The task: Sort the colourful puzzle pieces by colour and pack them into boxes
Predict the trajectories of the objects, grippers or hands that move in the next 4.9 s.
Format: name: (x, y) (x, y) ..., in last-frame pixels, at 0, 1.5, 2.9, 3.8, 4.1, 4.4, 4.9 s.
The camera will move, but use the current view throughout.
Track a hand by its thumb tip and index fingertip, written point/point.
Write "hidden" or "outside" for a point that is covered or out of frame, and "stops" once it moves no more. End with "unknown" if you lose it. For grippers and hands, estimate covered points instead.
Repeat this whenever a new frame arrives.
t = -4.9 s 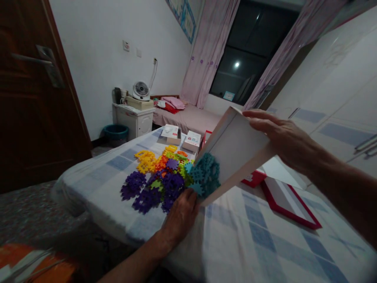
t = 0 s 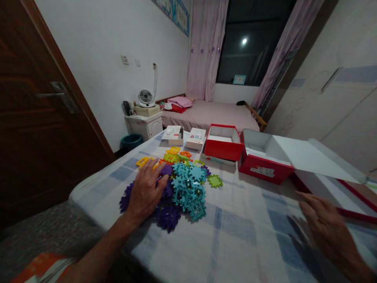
pile of colourful puzzle pieces: (170, 185) (194, 191) (203, 191) (214, 201) stops
bunch of teal puzzle pieces: (190, 189) (226, 204) (229, 192) (238, 195) (246, 211) (244, 208) (243, 207)
left hand: (166, 177)/(166, 165) (212, 213)/(213, 182) (183, 152)/(180, 146) (226, 175)/(223, 165) (250, 189)/(252, 181) (206, 157)/(206, 153) (206, 164)/(205, 165)
right hand: (305, 207)/(296, 197) (239, 219)/(237, 201) (246, 214)/(240, 200) (248, 209)/(244, 197) (252, 209)/(249, 197) stops

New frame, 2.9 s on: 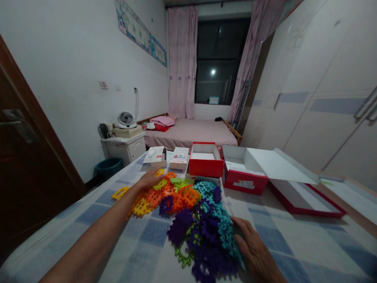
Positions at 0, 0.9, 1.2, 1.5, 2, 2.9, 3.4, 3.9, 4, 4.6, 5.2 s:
pile of colourful puzzle pieces: (191, 216) (203, 227) (206, 228) (205, 224) (205, 226) (205, 230) (208, 229) (216, 233) (217, 233) (218, 231) (226, 236)
bunch of teal puzzle pieces: (217, 214) (226, 215) (236, 233) (233, 229) (232, 229) (234, 236) (235, 231) hidden hidden hidden hidden
left hand: (167, 174)/(163, 168) (212, 195)/(208, 184) (236, 207)/(236, 197) (191, 177)/(191, 173) (191, 184)/(191, 185) (140, 196)/(137, 188) (185, 197)/(184, 192) (242, 211)/(244, 202) (250, 218)/(249, 200) (193, 277)/(201, 225) (235, 211)/(233, 196)
right hand: (236, 235)/(229, 220) (237, 230)/(232, 216) (241, 228)/(236, 215) (241, 228)/(237, 215) (241, 229)/(236, 215) (241, 228)/(236, 216) (241, 229)/(235, 216) (248, 226)/(242, 215) (254, 226)/(246, 213) (254, 223)/(247, 211) (267, 222)/(256, 210)

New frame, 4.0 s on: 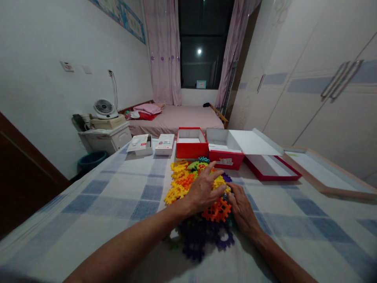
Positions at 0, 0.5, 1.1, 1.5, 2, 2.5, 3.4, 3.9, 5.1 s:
pile of colourful puzzle pieces: (199, 203) (201, 201) (207, 204) (205, 202) (211, 207) (210, 205) (205, 202) (202, 201) (208, 201)
left hand: (226, 186)/(226, 172) (180, 238)/(185, 198) (213, 183)/(213, 171) unknown
right hand: (230, 193)/(224, 184) (230, 190)/(226, 183) (240, 188)/(233, 181) (239, 189)/(234, 182) (239, 186)/(233, 182) (243, 187)/(236, 182) (238, 186)/(235, 181) (219, 190)/(217, 182) (248, 186)/(243, 187)

